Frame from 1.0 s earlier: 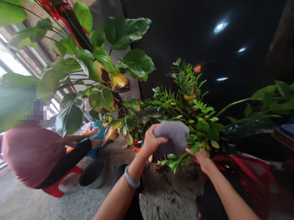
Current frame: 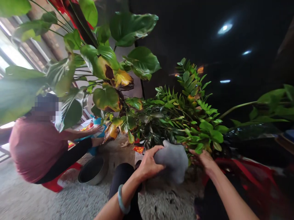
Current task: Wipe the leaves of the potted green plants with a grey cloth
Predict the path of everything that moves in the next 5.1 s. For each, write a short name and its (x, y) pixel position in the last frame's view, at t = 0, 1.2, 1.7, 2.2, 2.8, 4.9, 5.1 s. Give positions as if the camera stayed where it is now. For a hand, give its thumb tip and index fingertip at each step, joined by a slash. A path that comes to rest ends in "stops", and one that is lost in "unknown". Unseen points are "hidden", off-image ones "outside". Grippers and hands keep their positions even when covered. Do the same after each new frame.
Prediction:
grey cloth: (173, 161) (144, 167) (154, 170) (160, 163) (153, 159) (138, 157) (145, 134)
left hand: (162, 162)/(164, 147) (141, 170)/(136, 162) (148, 182)/(146, 172) (153, 165)/(151, 160) (137, 141)/(137, 141) unknown
right hand: (185, 151)/(191, 149) (183, 159)/(183, 164) (154, 176)/(157, 168) (157, 163)/(162, 158) (151, 153)/(153, 153) (137, 153)/(140, 149) (147, 137)/(150, 135)

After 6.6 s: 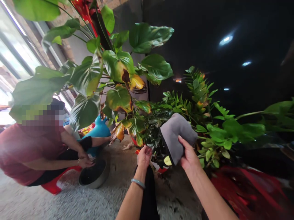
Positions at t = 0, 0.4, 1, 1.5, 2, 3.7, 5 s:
grey cloth: (177, 136) (165, 146) (156, 127) (157, 133) (164, 134) (181, 166) outside
left hand: (146, 145)/(145, 146) (143, 142)/(144, 142) (144, 144)/(146, 142) (144, 143)/(147, 143) (146, 143)/(148, 144) (155, 153)/(153, 152) (167, 164)/(172, 163)
right hand: (176, 137)/(177, 136) (165, 142)/(164, 142) (155, 135)/(159, 128) (159, 141)/(161, 134) (166, 141)/(169, 137) (182, 172)/(189, 166) outside

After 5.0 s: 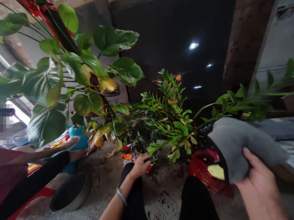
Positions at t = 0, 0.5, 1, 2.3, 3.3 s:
grey cloth: (241, 147) (199, 146) (187, 154) (180, 140) (162, 117)
right hand: (230, 150)/(234, 147) (199, 149)/(201, 146) (189, 154)/(190, 150) (178, 142)/(182, 140) (162, 122)/(165, 118)

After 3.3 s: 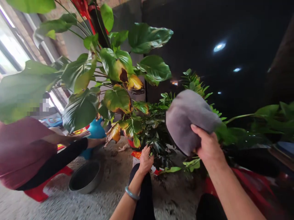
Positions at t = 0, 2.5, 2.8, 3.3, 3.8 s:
grey cloth: (189, 121) (165, 159) (161, 159) (165, 156) (157, 152)
left hand: (151, 155)/(153, 147) (151, 154)/(153, 153) stops
right hand: (190, 127)/(192, 123) (171, 155)/(174, 153) (163, 156)/(164, 154) (166, 150)/(167, 149) (159, 153)/(160, 147)

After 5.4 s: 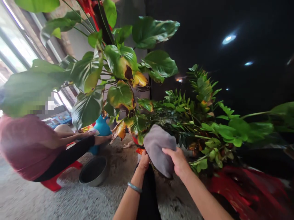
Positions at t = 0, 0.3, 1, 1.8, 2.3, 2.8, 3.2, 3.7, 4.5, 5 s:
grey cloth: (160, 149) (172, 127) (177, 131) (202, 199) (235, 200) (282, 201) (215, 186) (222, 184) outside (283, 179)
left hand: (156, 150)/(156, 149) (158, 152)/(158, 150) (157, 151)/(157, 146) (159, 146)/(159, 144) (194, 165)/(206, 163) (175, 172)/(183, 169) (180, 173)/(185, 170) (196, 163)/(200, 147) (185, 167)/(192, 161) (185, 169)/(192, 162)
right hand: (162, 149)/(164, 145) (172, 134)/(173, 129) (178, 139)/(180, 137) (213, 204)/(211, 201) unknown

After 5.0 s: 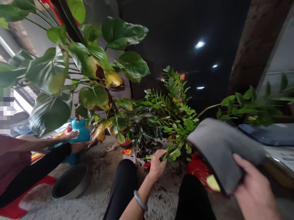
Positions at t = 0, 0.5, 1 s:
grey cloth: (223, 152) (208, 155) (192, 176)
right hand: (227, 156)/(228, 152) (214, 158)/(215, 156) (203, 175)/(206, 171)

